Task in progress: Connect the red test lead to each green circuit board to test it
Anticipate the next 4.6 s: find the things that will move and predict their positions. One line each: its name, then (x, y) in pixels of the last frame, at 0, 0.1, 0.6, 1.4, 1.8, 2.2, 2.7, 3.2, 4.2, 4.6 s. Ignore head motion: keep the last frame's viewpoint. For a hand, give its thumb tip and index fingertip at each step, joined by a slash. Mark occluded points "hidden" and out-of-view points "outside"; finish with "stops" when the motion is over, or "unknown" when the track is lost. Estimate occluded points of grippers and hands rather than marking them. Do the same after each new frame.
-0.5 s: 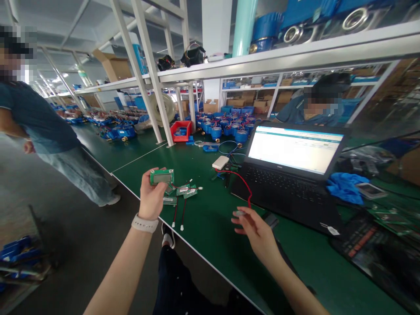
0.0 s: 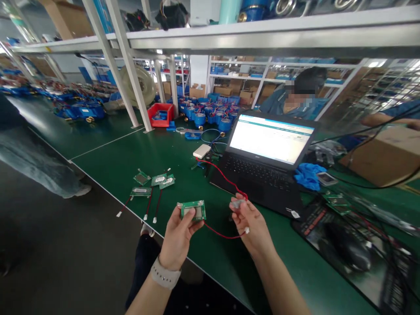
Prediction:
red test lead with probe: (239, 203) (237, 206) (226, 215) stops
green circuit board: (192, 210) (191, 211) (197, 215) (201, 219) (203, 221) stops
left hand: (194, 208)/(191, 205) (194, 209)/(189, 207) (202, 213)/(201, 210) (205, 220)/(203, 211) (209, 225)/(205, 212) (206, 226)/(202, 214) stops
right hand: (241, 202)/(239, 198) (239, 204)/(236, 201) (218, 220)/(221, 211) (218, 221)/(221, 213) stops

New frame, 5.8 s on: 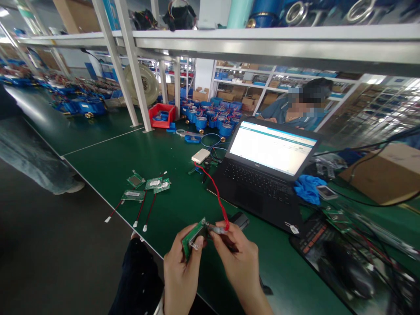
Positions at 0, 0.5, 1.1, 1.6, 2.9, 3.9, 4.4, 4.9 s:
red test lead with probe: (219, 230) (211, 228) (216, 221) (211, 238) (211, 238) (231, 223) (223, 233) (224, 234)
green circuit board: (194, 237) (180, 235) (169, 219) (183, 234) hidden (334, 218) stops
green circuit board: (154, 183) (154, 183) (154, 183) (154, 183) (151, 183) (188, 231) (190, 235) (191, 238)
left hand: (198, 239)/(195, 226) (200, 235)/(190, 224) (182, 219)/(176, 213) (183, 238)/(180, 226) (148, 190)/(154, 176) (191, 226)/(186, 227) (197, 232)/(196, 224) (198, 233)/(198, 227)
right hand: (212, 233)/(212, 227) (211, 233)/(210, 227) (213, 228)/(214, 221) (227, 262)/(220, 230) (263, 239)/(259, 226) (230, 225)/(239, 221) (218, 238)/(218, 232) (218, 238)/(219, 231)

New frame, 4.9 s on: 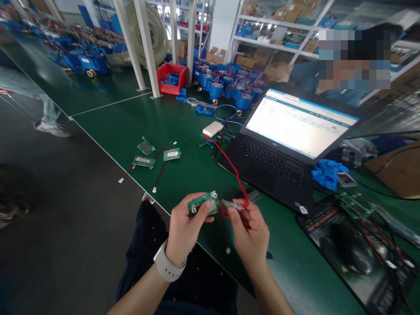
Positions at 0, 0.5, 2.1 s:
red test lead with probe: (236, 206) (233, 206) (227, 206)
right hand: (230, 209)/(231, 202) (227, 210)/(228, 205) (223, 210)/(222, 203)

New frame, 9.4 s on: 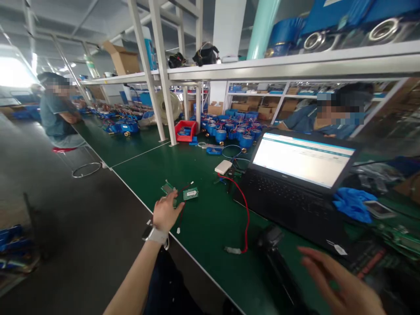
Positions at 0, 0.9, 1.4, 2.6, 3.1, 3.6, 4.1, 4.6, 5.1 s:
red test lead with probe: (236, 250) (265, 236) (258, 241) (255, 243) stops
green circuit board: (190, 193) (225, 235) (227, 240) (234, 245) stops
left hand: (181, 201)/(180, 194) (226, 230)/(219, 230) (231, 237)/(226, 233) (241, 250)/(235, 239) stops

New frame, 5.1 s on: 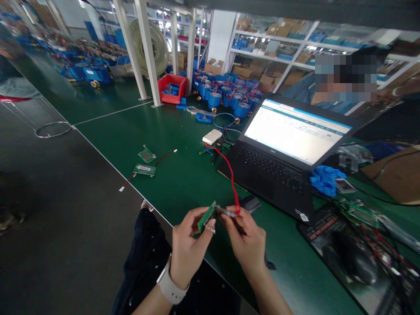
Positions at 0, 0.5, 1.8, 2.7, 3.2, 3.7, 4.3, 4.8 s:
red test lead with probe: (230, 213) (230, 212) (229, 213) (223, 204) (223, 204) (223, 204) (218, 203) (245, 206)
green circuit board: (207, 216) (207, 216) (207, 216) (204, 223) (387, 210) (383, 215) stops
green circuit board: (145, 170) (145, 170) (145, 170) (145, 170) (145, 170) (145, 170) (131, 163) (195, 201)
left hand: (214, 221)/(211, 210) (214, 220)/(212, 209) (213, 220)/(210, 210) (200, 217)/(195, 207) unknown
right hand: (224, 216)/(224, 211) (223, 217)/(224, 211) (224, 216)/(224, 211) (233, 235)/(224, 223) (408, 211)/(382, 212) (368, 214)/(364, 216) (217, 204)/(217, 203) (249, 202)/(247, 199)

